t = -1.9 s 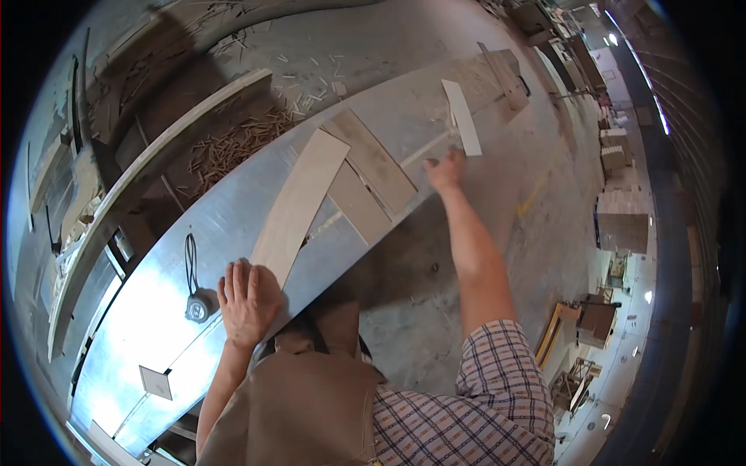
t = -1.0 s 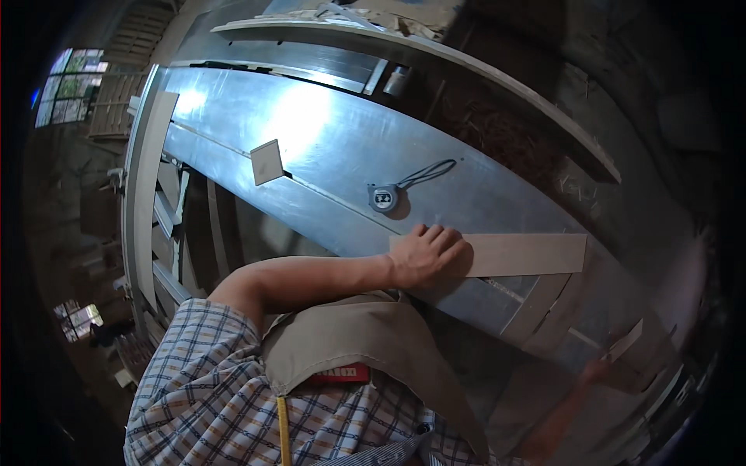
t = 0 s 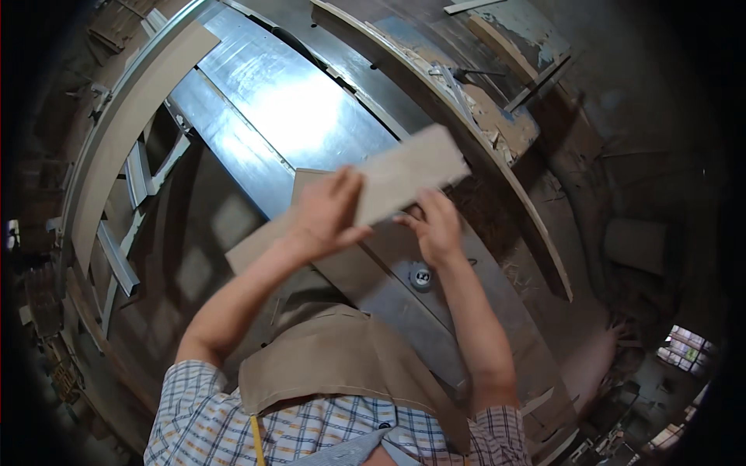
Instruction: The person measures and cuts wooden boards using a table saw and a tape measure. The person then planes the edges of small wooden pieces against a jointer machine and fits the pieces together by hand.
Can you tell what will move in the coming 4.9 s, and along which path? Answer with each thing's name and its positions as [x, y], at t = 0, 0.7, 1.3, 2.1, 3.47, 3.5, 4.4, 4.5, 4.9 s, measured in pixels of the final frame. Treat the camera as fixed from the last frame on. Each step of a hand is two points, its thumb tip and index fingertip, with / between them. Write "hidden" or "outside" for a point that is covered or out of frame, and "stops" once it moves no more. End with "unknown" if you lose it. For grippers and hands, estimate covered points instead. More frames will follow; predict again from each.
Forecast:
long pale plywood strip: [356, 196] [300, 114] [286, 107] [252, 93] [245, 116] stops
small brown grooved square board: [305, 181] [305, 181] [305, 181] [305, 181] [320, 191] stops
small pale plywood square: hidden hidden hidden [324, 47] [412, 157] [409, 156] [402, 160] [399, 161] [396, 155]
left hand: [363, 231]/[361, 173] [326, 120]/[312, 94] [317, 107]/[304, 87] [286, 86]/[277, 67] [334, 210]/[307, 171] [334, 210]/[306, 171] [324, 201]/[304, 166] stops
right hand: [423, 193]/[414, 185] [374, 91]/[362, 81] [360, 71]/[353, 63] [335, 52]/[334, 50] [418, 153]/[416, 146] [417, 157]/[416, 149] [406, 173]/[404, 155] [404, 172]/[401, 153] [400, 166]/[400, 147]

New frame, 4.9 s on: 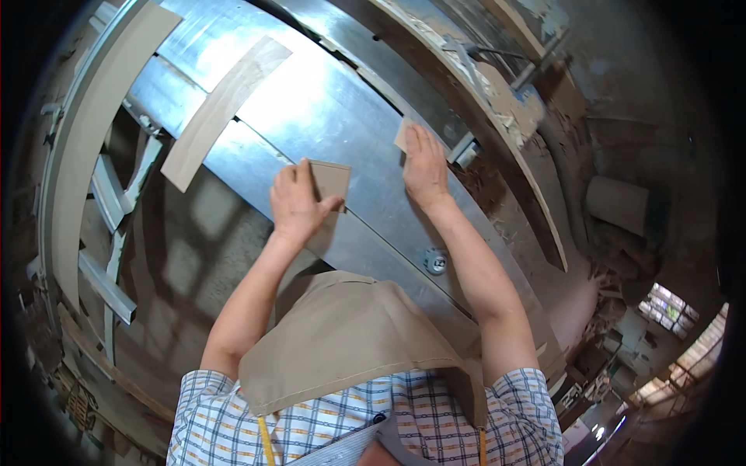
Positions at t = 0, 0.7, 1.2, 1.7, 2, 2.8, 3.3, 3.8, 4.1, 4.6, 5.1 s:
small brown grooved square board: [325, 185] [336, 189] [338, 191] [339, 190] [343, 191] [338, 185] [336, 173] [335, 155] [336, 153] [338, 164] [330, 170]
small pale plywood square: [407, 136] [407, 138] [412, 94] [385, 71] [338, 32] [356, 45] [356, 52] [386, 66] [380, 98] [365, 157] [361, 165]
left hand: [332, 195]/[305, 157] [337, 198]/[312, 157] [347, 214]/[317, 166] [348, 213]/[315, 163] [350, 214]/[318, 166] [327, 174]/[324, 173] [323, 164]/[321, 158] [320, 144]/[318, 136] [319, 143]/[319, 133] [327, 148]/[334, 136] [322, 153]/[335, 143]
right hand: [411, 148]/[411, 128] [403, 164]/[412, 133] [422, 108]/[417, 90] [403, 77]/[395, 63] [355, 35]/[353, 31] [373, 53]/[369, 43] [376, 48]/[358, 41] [400, 72]/[392, 65] [406, 106]/[385, 90] [396, 170]/[370, 145] [387, 177]/[363, 150]

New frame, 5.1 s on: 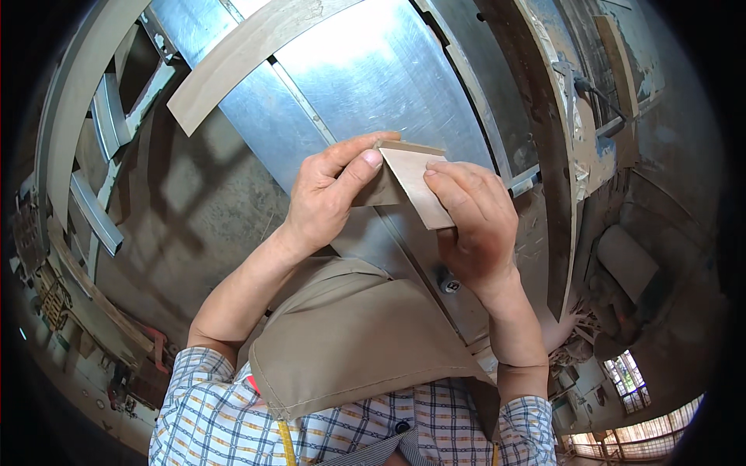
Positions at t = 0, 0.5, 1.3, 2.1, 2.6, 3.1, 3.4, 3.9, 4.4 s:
small brown grooved square board: [380, 182] [374, 187] [368, 171] [367, 200] [349, 195] [371, 181] [369, 186] [359, 194] [341, 197]
small pale plywood square: [420, 185] [414, 193] [377, 211] [401, 194] [384, 197] [337, 197] [330, 194] [321, 189] [298, 194]
left hand: [376, 155]/[394, 140] [373, 157]/[390, 149] [311, 177]/[335, 163] [355, 164]/[377, 157] [341, 163]/[363, 157] [290, 179]/[311, 162] [289, 175]/[307, 163] [284, 193]/[297, 177] [269, 200]/[283, 184]
right hand: [444, 208]/[431, 173] [434, 210]/[424, 179] [365, 246]/[363, 219] [415, 210]/[401, 189] [398, 215]/[385, 190] [330, 239]/[323, 207] [320, 238]/[316, 207] [299, 247]/[299, 222] [281, 244]/[282, 225]

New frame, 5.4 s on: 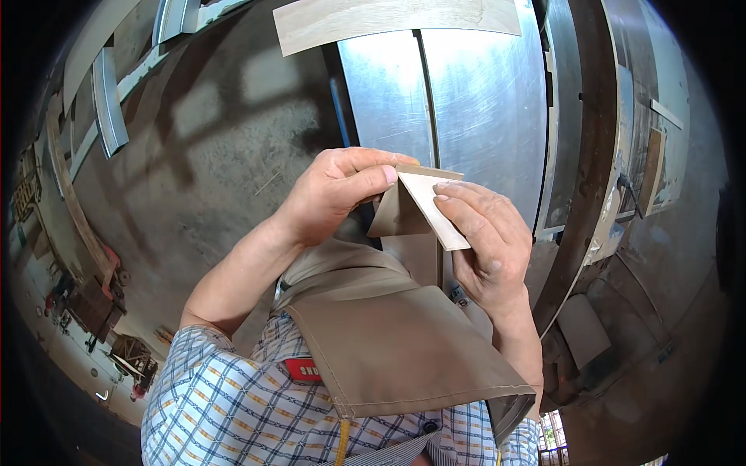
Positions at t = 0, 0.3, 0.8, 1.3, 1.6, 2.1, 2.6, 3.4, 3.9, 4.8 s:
small brown grooved square board: [399, 210] [396, 207] [400, 206] [396, 179] [400, 168] [428, 206] [431, 203] [397, 148] [418, 160] [418, 160]
small pale plywood square: [437, 207] [436, 209] [440, 205] [432, 199] [431, 204] [428, 196] [427, 193] [475, 195] [483, 200] [483, 200]
thick wooden block: [652, 170] [652, 170] [652, 170] [652, 170] [652, 170] [652, 170] [652, 170] [652, 170] [644, 186] [636, 201]
left hand: [393, 171]/[412, 167] [391, 172]/[410, 166] [393, 171]/[412, 165] [385, 166]/[404, 164] [350, 168]/[372, 159] [344, 168]/[371, 162] [347, 164]/[374, 158] [385, 107]/[385, 93] [539, 227]/[563, 211] [534, 221]/[559, 206]
right hand: [446, 223]/[444, 198] [442, 226]/[441, 199] [453, 219]/[446, 195] [441, 225]/[440, 197] [410, 238]/[415, 215] [393, 247]/[404, 218] [391, 245]/[402, 214] [452, 217]/[468, 195] [612, 256]/[622, 253] [636, 197]/[647, 195]

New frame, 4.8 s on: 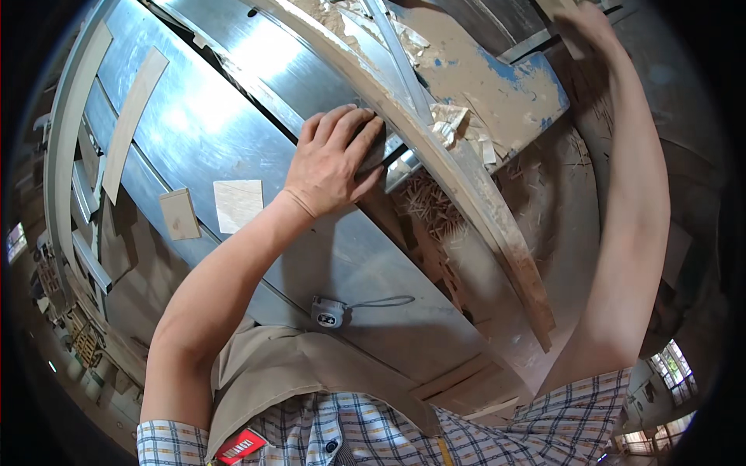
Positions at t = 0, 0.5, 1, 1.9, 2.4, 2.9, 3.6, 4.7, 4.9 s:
small brown grooved square board: [179, 214] [179, 214] [179, 214] [179, 214] [179, 214] [179, 214] [179, 214] [193, 201] [193, 202]
small pale plywood square: [239, 205] [239, 205] [239, 205] [239, 205] [239, 205] [239, 205] [239, 205] [249, 69] [263, 39]
thick wooden block: [568, 26] [590, 102] [630, 115] [584, 121] hidden hidden [544, 10] outside outside
left hand: [373, 167]/[380, 120] [380, 163]/[387, 118] [385, 165]/[393, 118] [380, 166]/[386, 118] [383, 167]/[388, 117] [393, 166]/[400, 117] [386, 176]/[380, 133] [213, 206]/[190, 177] [214, 210]/[191, 180]
right hand: [555, 17]/[577, 9] [584, 149]/[604, 121] [594, 148]/[614, 129] [572, 169]/[593, 142] [512, 226]/[516, 204] [511, 197]/[502, 204] [581, 75]/[590, 40] [285, 68]/[256, 52] [292, 44]/[280, 36]

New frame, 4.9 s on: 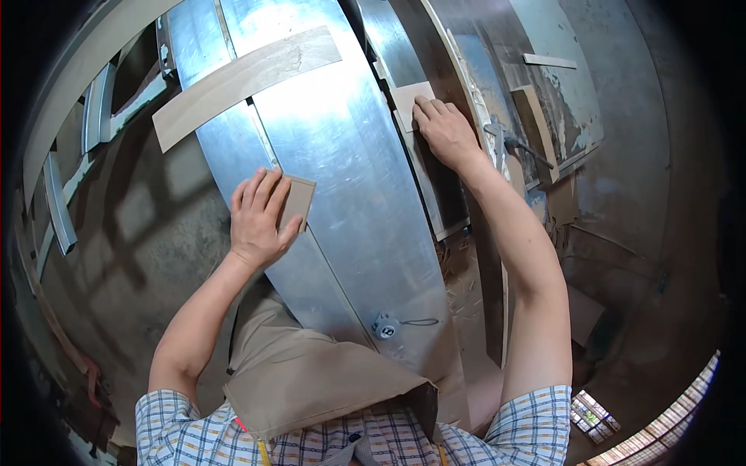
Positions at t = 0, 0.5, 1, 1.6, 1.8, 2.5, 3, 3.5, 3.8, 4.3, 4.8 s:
small brown grooved square board: [289, 203] [290, 203] [290, 207] [290, 206] [290, 205] [290, 201] [280, 208] [244, 229] [245, 248] [235, 257] [208, 296]
small pale plywood square: [414, 105] [393, 59] [382, 35] [378, 26] [376, 18] [393, 86] [388, 157] [316, 240] [278, 261] [262, 263] [236, 297]
right hand: [427, 122]/[419, 107] [408, 73]/[401, 64] [393, 43]/[388, 40] [386, 36]/[382, 32] [385, 30]/[380, 25] [418, 88]/[407, 78] [404, 172]/[393, 150] [336, 256]/[323, 235] [312, 274]/[287, 248] [294, 276]/[273, 248] [267, 309]/[244, 286]

